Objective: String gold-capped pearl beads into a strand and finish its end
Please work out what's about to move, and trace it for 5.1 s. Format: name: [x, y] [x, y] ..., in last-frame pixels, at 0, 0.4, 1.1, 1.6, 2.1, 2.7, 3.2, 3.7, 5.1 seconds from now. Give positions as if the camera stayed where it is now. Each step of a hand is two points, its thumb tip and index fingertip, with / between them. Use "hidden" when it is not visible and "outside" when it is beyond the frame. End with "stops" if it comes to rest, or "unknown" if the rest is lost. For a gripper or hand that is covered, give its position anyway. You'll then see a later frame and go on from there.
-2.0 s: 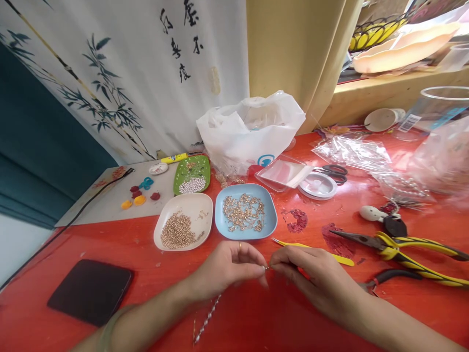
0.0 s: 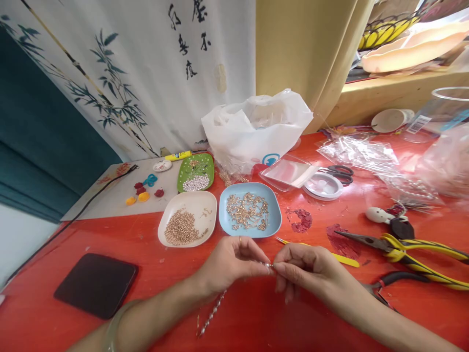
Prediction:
pearl and gold bead strand: [218, 302] [218, 303] [219, 302] [221, 302] [221, 301] [217, 310] [253, 270] [251, 268] [254, 264]
left hand: [274, 271]/[264, 263] [274, 267]/[264, 263] [272, 264]/[263, 260] [274, 266]/[263, 262] [276, 269]/[264, 265] [271, 269]/[267, 267] [264, 276]/[266, 276] [262, 273]/[267, 272] [268, 268]/[270, 265]
right hand: [273, 263]/[277, 278] [275, 263]/[276, 271] [278, 263]/[267, 264] [282, 264]/[274, 266] [278, 266]/[276, 277] [274, 270]/[283, 282] [273, 271]/[280, 286] [277, 272]/[277, 285] [271, 268]/[275, 282]

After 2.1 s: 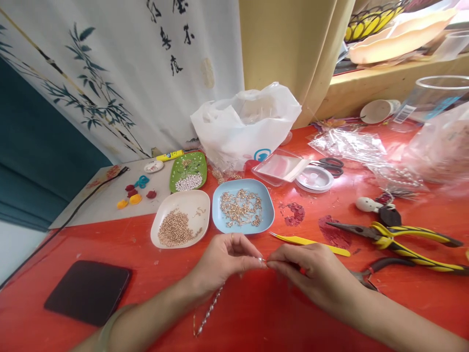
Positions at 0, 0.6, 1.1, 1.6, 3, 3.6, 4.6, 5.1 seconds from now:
pearl and gold bead strand: [215, 299] [210, 308] [246, 265] [245, 264] [247, 260] [256, 267] stops
left hand: [268, 263]/[258, 260] [264, 264]/[261, 262] [258, 271]/[259, 271] [256, 268]/[261, 267] [261, 263]/[263, 260] [264, 269]/[264, 272] [267, 272]/[268, 273] [263, 269]/[265, 261]
right hand: [271, 260]/[270, 271] [266, 264]/[275, 275] [266, 265]/[273, 280] [270, 266]/[271, 279] [264, 263]/[269, 276] [274, 269]/[277, 279] [274, 272]/[275, 284] [268, 268]/[273, 278]

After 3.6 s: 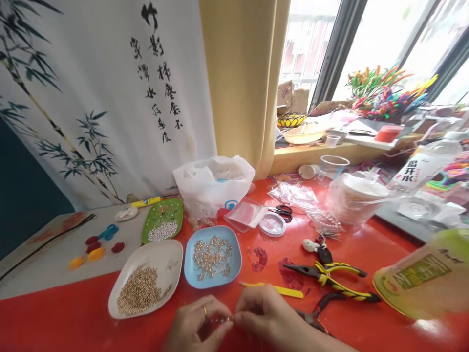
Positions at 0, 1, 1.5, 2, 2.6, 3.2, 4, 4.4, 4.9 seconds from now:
pearl and gold bead strand: [222, 320] [224, 322] [224, 319] [227, 307] [224, 303] [224, 304] [224, 307] stops
left hand: [229, 320]/[230, 326] [232, 323]/[233, 326] [228, 322]/[230, 312] [226, 310]/[227, 311] [224, 306]/[225, 301] [224, 306]/[224, 303] [224, 308]/[226, 306] stops
right hand: [237, 319]/[240, 330] [238, 323]/[239, 336] [233, 319]/[237, 330] [230, 308]/[232, 319] [233, 304]/[231, 311] [236, 305]/[231, 313] [237, 307]/[232, 319] [234, 306]/[235, 322] [233, 306]/[236, 322]

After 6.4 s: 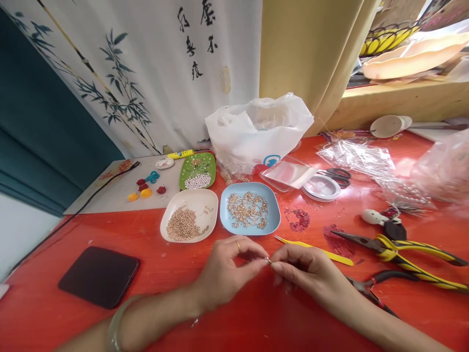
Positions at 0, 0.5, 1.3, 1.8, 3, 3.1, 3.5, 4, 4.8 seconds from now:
pearl and gold bead strand: [267, 259] [268, 262] [269, 266] [254, 274] [211, 310] [211, 309] [230, 292] [232, 292] [210, 311]
right hand: [272, 265]/[272, 275] [273, 264]/[272, 274] [275, 271]/[270, 279] [276, 253]/[276, 263] [283, 264]/[274, 260] [288, 264]/[275, 261] [292, 271]/[275, 258] [292, 272]/[276, 263] [285, 259]/[274, 265]

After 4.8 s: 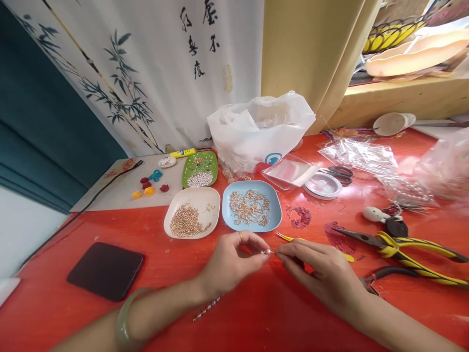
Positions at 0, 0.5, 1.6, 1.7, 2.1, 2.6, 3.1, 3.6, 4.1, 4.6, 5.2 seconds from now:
pearl and gold bead strand: [214, 303] [261, 257] [260, 260] [260, 260] [260, 259] [261, 260] [262, 262] [263, 261] [264, 257] [266, 255] [269, 257]
left hand: [270, 255]/[268, 251] [270, 260]/[268, 260] [275, 266]/[269, 265] unknown
right hand: [286, 254]/[276, 260] [273, 258]/[270, 268] [270, 264]/[268, 276] [271, 264]/[267, 276] [271, 265]/[269, 275] [271, 268]/[272, 280] [271, 269]/[274, 282] [271, 267]/[272, 280] [273, 265]/[273, 274] [282, 262]/[274, 261] [292, 266]/[277, 259]

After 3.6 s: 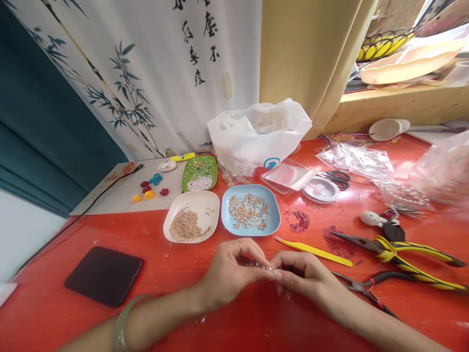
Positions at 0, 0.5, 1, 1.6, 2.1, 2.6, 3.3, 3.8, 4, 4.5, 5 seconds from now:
left hand: [278, 275]/[267, 270] [272, 266]/[264, 263] [270, 260]/[262, 261] [272, 263]/[266, 264] [273, 268]/[270, 265] [272, 264]/[269, 259] [274, 271]/[268, 268] [273, 271]/[268, 271] [276, 276]/[269, 275] stops
right hand: [270, 271]/[271, 285] [272, 269]/[271, 279] [280, 266]/[273, 266] [290, 270]/[275, 263] [287, 260]/[277, 268] [274, 261]/[279, 281] [272, 266]/[276, 283] [276, 270]/[276, 284] [275, 272]/[275, 285] [270, 274]/[277, 294] [271, 273]/[278, 291]

